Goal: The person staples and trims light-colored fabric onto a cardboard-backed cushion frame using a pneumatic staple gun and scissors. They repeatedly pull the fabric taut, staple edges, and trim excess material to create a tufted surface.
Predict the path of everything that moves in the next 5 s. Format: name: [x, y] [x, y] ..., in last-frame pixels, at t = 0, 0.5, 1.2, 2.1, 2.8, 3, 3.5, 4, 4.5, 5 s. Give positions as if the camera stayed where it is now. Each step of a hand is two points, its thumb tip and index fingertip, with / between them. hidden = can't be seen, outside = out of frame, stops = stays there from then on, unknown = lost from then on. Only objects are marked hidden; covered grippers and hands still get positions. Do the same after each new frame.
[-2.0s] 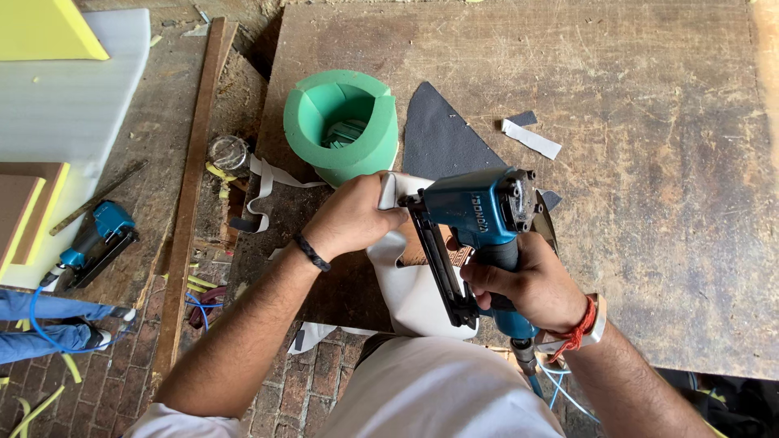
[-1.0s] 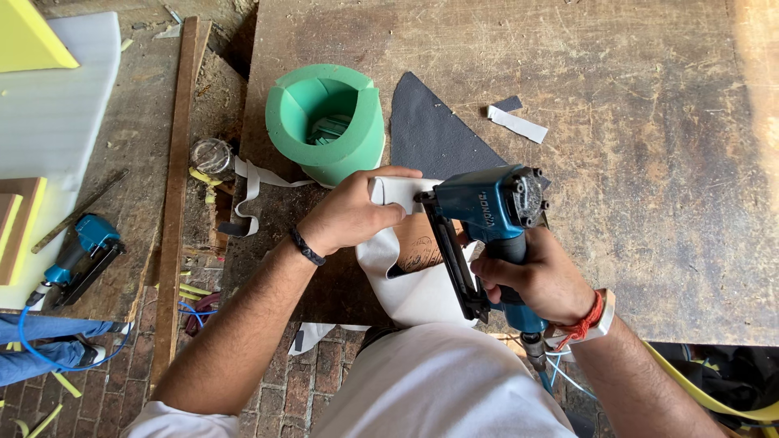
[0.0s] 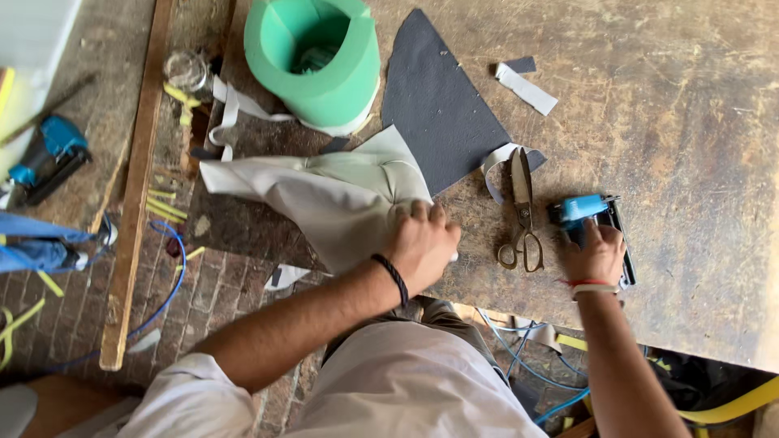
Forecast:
large brass-handled scissors: [522, 217] [512, 217] [516, 286] [464, 269] [416, 252] [417, 257] [485, 223] [419, 163] [296, 123] [259, 121]
triangular fabric-covered cushion panel: [347, 201] [359, 226] [385, 243] [362, 244] [358, 238] [357, 239] [391, 248] [399, 252] [390, 239] [382, 231]
left hand: [435, 244]/[439, 223] [417, 232]/[456, 220] [429, 195]/[425, 195] [427, 277]/[430, 280] [416, 282]/[420, 282] [367, 268]/[377, 230] [455, 147]/[455, 153] [466, 148]/[463, 154] [469, 151]/[469, 161] [476, 145]/[474, 157]
right hand: [572, 243]/[589, 212] [523, 226]/[535, 211] [539, 332]/[537, 334] [514, 304]/[525, 312] [463, 288]/[478, 296] [461, 291]/[458, 289] [523, 291]/[544, 274] [468, 248]/[492, 241] [438, 228]/[459, 216] [395, 214]/[418, 204]

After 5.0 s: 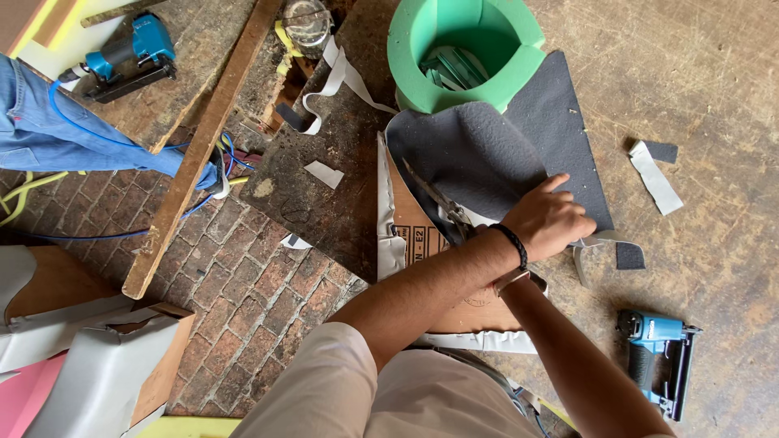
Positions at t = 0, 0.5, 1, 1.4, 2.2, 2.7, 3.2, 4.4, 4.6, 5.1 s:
large brass-handled scissors: [446, 204] [425, 179] [418, 177] [409, 161] [470, 263] [442, 286] [428, 289] [421, 290] [422, 291] [384, 334]
triangular fabric-covered cushion panel: [432, 255] [434, 258] [431, 255] [431, 261] [459, 272] [517, 268] [530, 277] [528, 271] [526, 275] [520, 280]
triangular gray-backed fabric offcut: hidden hidden [492, 176] [515, 201] [310, 178] stops
left hand: [576, 223]/[567, 234] [582, 247]/[578, 254] [591, 288]/[589, 286] [607, 316]/[615, 314] [415, 285]/[409, 299] [369, 237]/[374, 222] [391, 253]/[389, 250] [391, 253]/[390, 254] [384, 243]/[385, 247] [367, 256]/[362, 242]
right hand: [453, 245]/[478, 243] [424, 218]/[449, 218] [416, 211]/[439, 217] [403, 195]/[434, 209] [466, 293]/[487, 307] [479, 313]/[503, 293] [472, 314]/[487, 297] [465, 301]/[484, 287] [468, 313]/[483, 299] [426, 349]/[422, 370]

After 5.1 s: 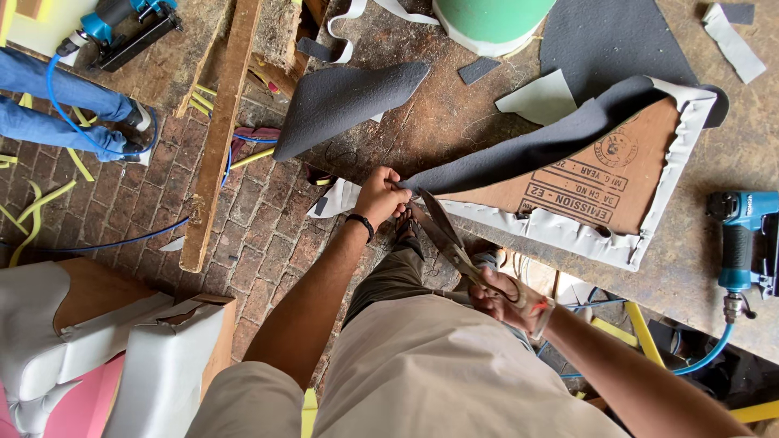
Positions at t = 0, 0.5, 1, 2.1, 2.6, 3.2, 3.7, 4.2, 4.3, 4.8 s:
large brass-handled scissors: [455, 251] [431, 236] [567, 180] [691, 211] stops
triangular fabric-covered cushion panel: [584, 176] [589, 176] [592, 176] [538, 178] [554, 187] [553, 199] [549, 200] [545, 218] stops
left hand: [407, 192]/[398, 179] [402, 191]/[390, 176] [432, 179]/[432, 189] [401, 264]/[412, 251] [481, 209]/[501, 204] [490, 230]/[499, 217] [500, 226]/[500, 224] [581, 197]/[602, 188] [571, 200]/[597, 189] [570, 199]/[591, 194]
right hand: [490, 269]/[487, 293] [435, 259]/[447, 277] [546, 216]/[543, 236] [528, 232]/[511, 240] [504, 229]/[498, 228] [518, 231]/[503, 226] [511, 242]/[517, 267] [568, 239]/[568, 229] [578, 227]/[577, 219] [566, 230]/[566, 233]

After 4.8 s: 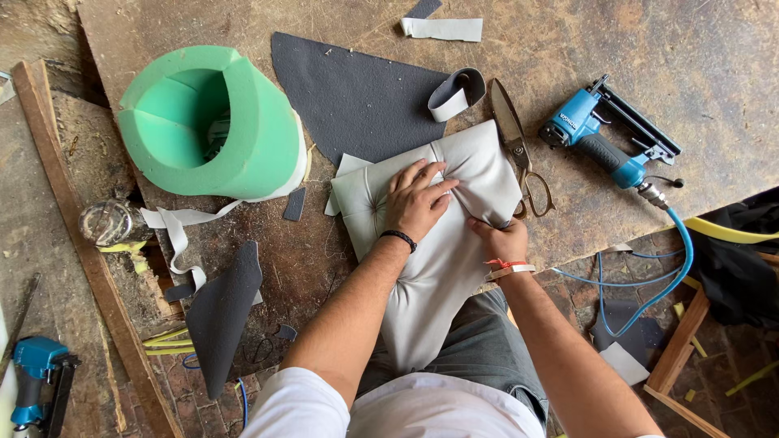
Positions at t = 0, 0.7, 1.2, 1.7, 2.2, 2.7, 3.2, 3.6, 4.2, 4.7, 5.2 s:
triangular fabric-covered cushion panel: [432, 231] [432, 232] [424, 224] [424, 226] [415, 218] [411, 238] [410, 272] [429, 263] [433, 259] [425, 269] [412, 277]
left hand: [446, 197]/[455, 180] [448, 211]/[457, 192] [433, 296]/[425, 258] [448, 222]/[442, 184] [431, 300]/[385, 262] [413, 334]/[356, 281] [397, 216]/[392, 196] [424, 188]/[425, 168] [445, 213]/[447, 189] [436, 210]/[439, 202] [436, 204]/[449, 231]
right hand: [470, 218]/[476, 217] [474, 212]/[483, 207] [467, 206]/[480, 204] [465, 207]/[475, 204] [455, 206]/[471, 212] [445, 196]/[457, 199] [428, 190]/[426, 186] [443, 199]/[439, 187] [455, 205]/[452, 186] [450, 185]/[442, 188] [442, 204]/[436, 208]

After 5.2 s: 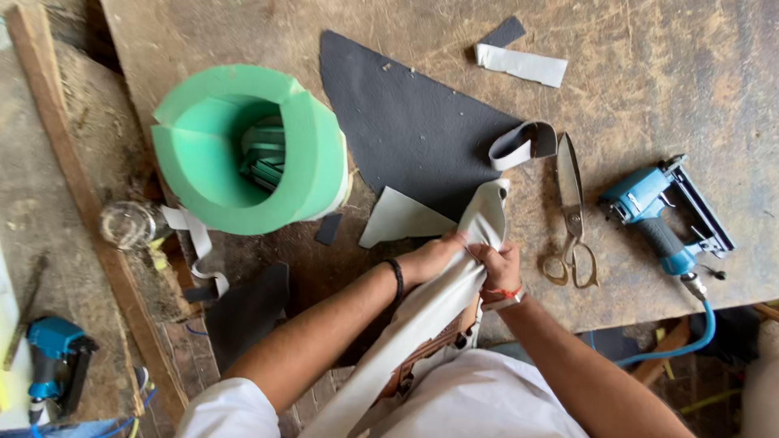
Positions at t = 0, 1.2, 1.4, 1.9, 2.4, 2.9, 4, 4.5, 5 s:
blue pneumatic staple gun: [663, 214] [525, 258] [518, 261] [545, 237] [660, 181] stops
triangular fabric-covered cushion panel: [432, 304] [416, 306] [413, 306] [414, 306] [428, 252] [447, 253] [455, 244] [442, 234] [404, 205]
left hand: [466, 234]/[471, 256] [449, 243]/[429, 233] [446, 248]/[432, 249] [448, 250]/[434, 231] [468, 185]/[466, 144] [428, 296]/[430, 261] [433, 269]/[426, 257] [438, 334]/[400, 272] [373, 270]/[420, 262]
right hand: [476, 241]/[468, 243] [516, 273]/[522, 273] [509, 274]/[515, 277] [527, 261]/[532, 247] [543, 234]/[541, 216] [467, 277]/[450, 267] [472, 277]/[478, 279] [441, 271]/[433, 257] [406, 245]/[404, 248]

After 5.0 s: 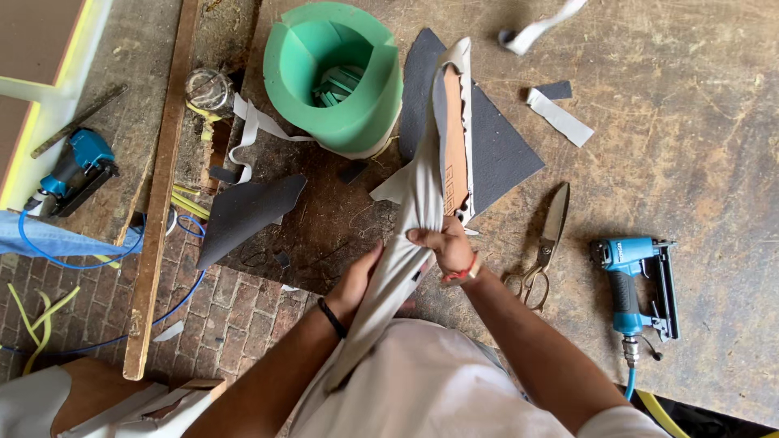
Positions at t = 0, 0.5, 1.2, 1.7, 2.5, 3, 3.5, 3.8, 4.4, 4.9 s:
blue pneumatic staple gun: [634, 282] [634, 282] [641, 254] [483, 289] [595, 257] [664, 289] [664, 289] [664, 289] [664, 289] [644, 280]
triangular fabric-covered cushion panel: [426, 201] [434, 191] [463, 203] [458, 190] [485, 217] [516, 221] [498, 253] [493, 257] [411, 236] [427, 229]
left hand: [377, 238]/[416, 253] [403, 234]/[399, 217] [432, 249]/[415, 213] [422, 250]/[405, 207] [443, 263]/[435, 191] [505, 262]/[514, 180] [505, 230]/[500, 192] [508, 217]/[502, 195] [476, 208]/[481, 165] [461, 209]/[477, 163]
right hand: [412, 233]/[409, 235] [414, 234]/[409, 234] [609, 276]/[654, 264] [489, 311]/[494, 295] [575, 281]/[595, 271] [567, 202]/[541, 203] [529, 204]/[508, 207] [524, 220]/[511, 218] [503, 179]/[496, 181] [602, 292]/[653, 277]

